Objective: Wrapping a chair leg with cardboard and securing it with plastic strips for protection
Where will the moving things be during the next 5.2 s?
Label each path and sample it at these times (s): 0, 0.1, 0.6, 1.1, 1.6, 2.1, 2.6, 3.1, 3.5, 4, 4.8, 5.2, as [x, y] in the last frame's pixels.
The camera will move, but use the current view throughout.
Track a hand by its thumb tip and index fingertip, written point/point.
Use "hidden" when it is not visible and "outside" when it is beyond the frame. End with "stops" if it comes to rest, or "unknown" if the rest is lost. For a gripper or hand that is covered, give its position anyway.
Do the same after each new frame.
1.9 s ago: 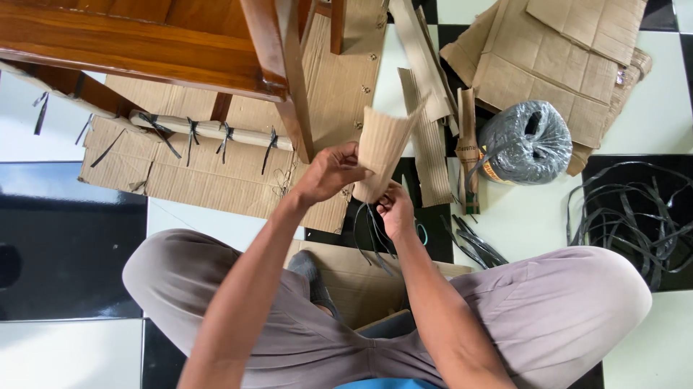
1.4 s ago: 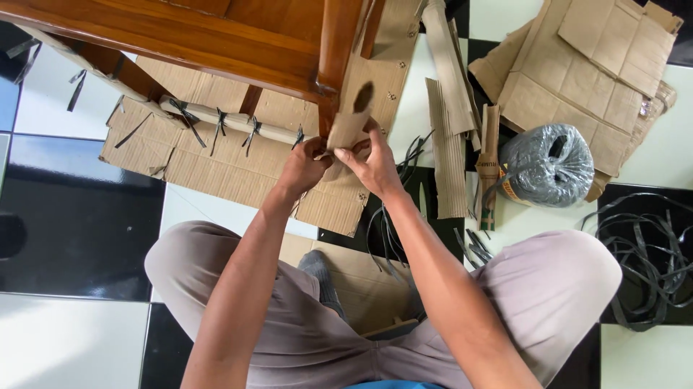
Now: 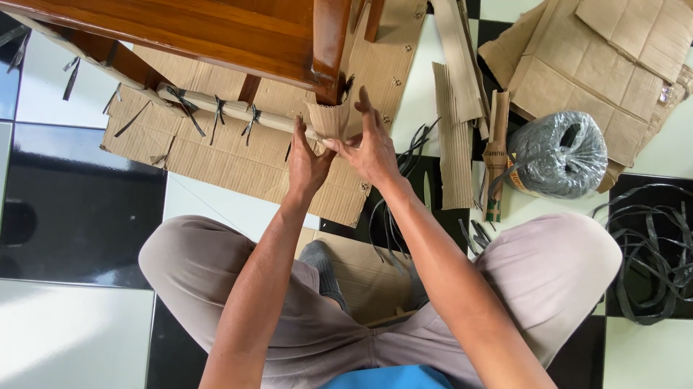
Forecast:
black plastic tie strips: hidden hidden [387, 204] [394, 160] [420, 119] [427, 104] [410, 120] [415, 136] [406, 134] [411, 138] [418, 146] [415, 146]
left hand: [335, 145]/[297, 117] [337, 151]/[299, 126] [359, 184]/[352, 176] [388, 167]/[386, 166] [419, 132]/[414, 130] [421, 138]/[418, 142] [416, 116]/[407, 118] [403, 119]/[405, 116] [410, 117]/[403, 107] [409, 124]/[406, 109] [418, 122]/[419, 112] [414, 121]/[413, 109]
right hand: [324, 136]/[364, 84] [334, 141]/[370, 90] [383, 198]/[391, 199] [394, 172]/[395, 170] [410, 147]/[411, 146] [431, 115]/[428, 111] [414, 133]/[413, 134] [424, 125]/[420, 134] [410, 141]/[411, 141] [420, 128]/[422, 125] [415, 131]/[419, 128] [411, 138]/[417, 136]

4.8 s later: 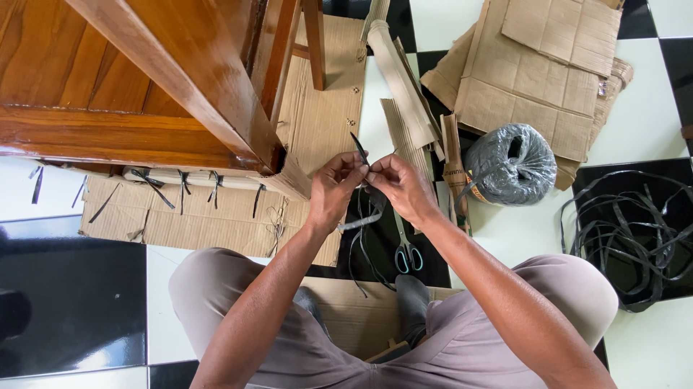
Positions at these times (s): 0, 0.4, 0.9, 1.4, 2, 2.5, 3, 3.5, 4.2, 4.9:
black plastic tie strips: [371, 189] [370, 188] [373, 198] [379, 193] [369, 189] [382, 198] [366, 190] [371, 192] stops
right hand: [366, 176]/[369, 172] [364, 181]/[371, 177] [364, 188]/[370, 186] [370, 180]/[370, 181] [365, 178]/[368, 171] [368, 171]/[367, 174] [364, 177]/[367, 171] [371, 173]/[369, 172] [367, 178]/[375, 173] [368, 177]/[375, 177]

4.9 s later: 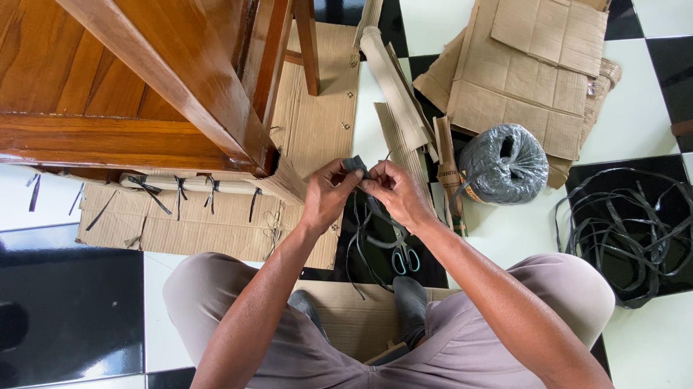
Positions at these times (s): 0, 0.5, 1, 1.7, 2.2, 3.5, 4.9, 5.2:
right hand: [363, 181]/[370, 181] [366, 175]/[368, 179] [370, 172]/[368, 171] [372, 170]/[374, 171] [376, 169]/[376, 171] [368, 174]/[371, 174] [375, 175]/[377, 175] [383, 166]/[382, 172]

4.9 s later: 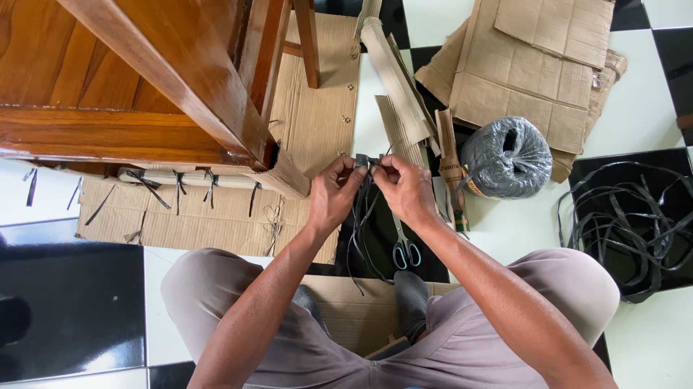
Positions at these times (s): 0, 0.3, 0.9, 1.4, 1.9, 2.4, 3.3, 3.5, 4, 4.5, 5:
black plastic tie strips: [365, 189] [368, 186] [365, 190] [365, 191] [366, 182] [356, 182] [355, 187] [341, 174] [356, 181] [367, 188] [367, 189]
left hand: [361, 168]/[362, 173] [358, 164]/[358, 172] [366, 170]/[366, 166] [370, 170]/[369, 167] [365, 160]/[364, 160] [346, 146]/[346, 149] [326, 138]/[327, 140] [301, 125]/[304, 129] [363, 148]/[361, 151] [369, 159]/[369, 161] [372, 166]/[370, 166]
right hand: [377, 171]/[379, 171] [384, 161]/[384, 168] [371, 174]/[376, 166] [371, 179]/[374, 152] [377, 183]/[378, 162] [376, 196]/[370, 185] [387, 225]/[390, 219] [397, 250]/[403, 235] [391, 172]/[388, 171] [382, 171]/[381, 166] [381, 170]/[381, 167]

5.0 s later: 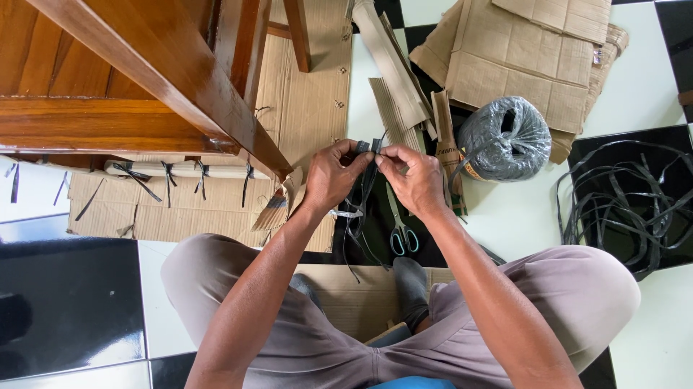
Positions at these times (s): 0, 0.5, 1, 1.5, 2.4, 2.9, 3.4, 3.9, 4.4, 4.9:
black plastic tie strips: [365, 179] [366, 181] [368, 177] [367, 168] [363, 171] [379, 177] stops
left hand: [370, 155]/[367, 155] [371, 153]/[371, 156] [367, 149]/[369, 146] [368, 142]/[360, 147] [361, 142]/[353, 146] [339, 131]/[362, 133] [357, 141]/[371, 132] [365, 150]/[367, 154] [365, 155]/[363, 157] [365, 156]/[364, 160]
right hand: [379, 159]/[379, 156] [388, 155]/[382, 154] [382, 159]/[385, 148] [376, 176]/[385, 159] [390, 164]/[388, 144] [370, 164]/[363, 167] [353, 172]/[354, 167] [374, 158]/[372, 158] [377, 159]/[378, 159] [376, 161]/[378, 162]

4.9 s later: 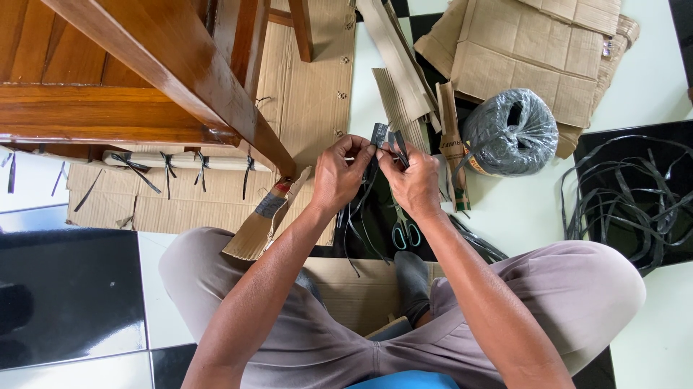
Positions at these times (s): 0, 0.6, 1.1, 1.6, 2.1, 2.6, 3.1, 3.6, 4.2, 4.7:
curled brown cardboard strip: [265, 217] [265, 217] [265, 217] [265, 217] [265, 217] [265, 217] [265, 217] [265, 217] [257, 224] [257, 180]
black plastic tie strips: [379, 166] [378, 168] [367, 170] [337, 153] [381, 166] [385, 162] [404, 157] [336, 154] [344, 146] [338, 143]
left hand: [370, 147]/[369, 150] [377, 147]/[375, 150] [351, 122]/[354, 130] [327, 107]/[332, 116] [374, 142]/[371, 149] [380, 137]/[377, 135] [392, 170]/[402, 188] [337, 136]/[356, 149] [307, 196]/[291, 200] [302, 170]/[255, 154]
right hand: [382, 152]/[383, 153] [383, 157]/[382, 155] [378, 185]/[384, 184] [407, 200]/[414, 203] [384, 155]/[369, 170] [392, 137]/[380, 150] [423, 98]/[406, 99] [358, 176]/[357, 193] [345, 141]/[340, 150] [358, 191]/[359, 186]

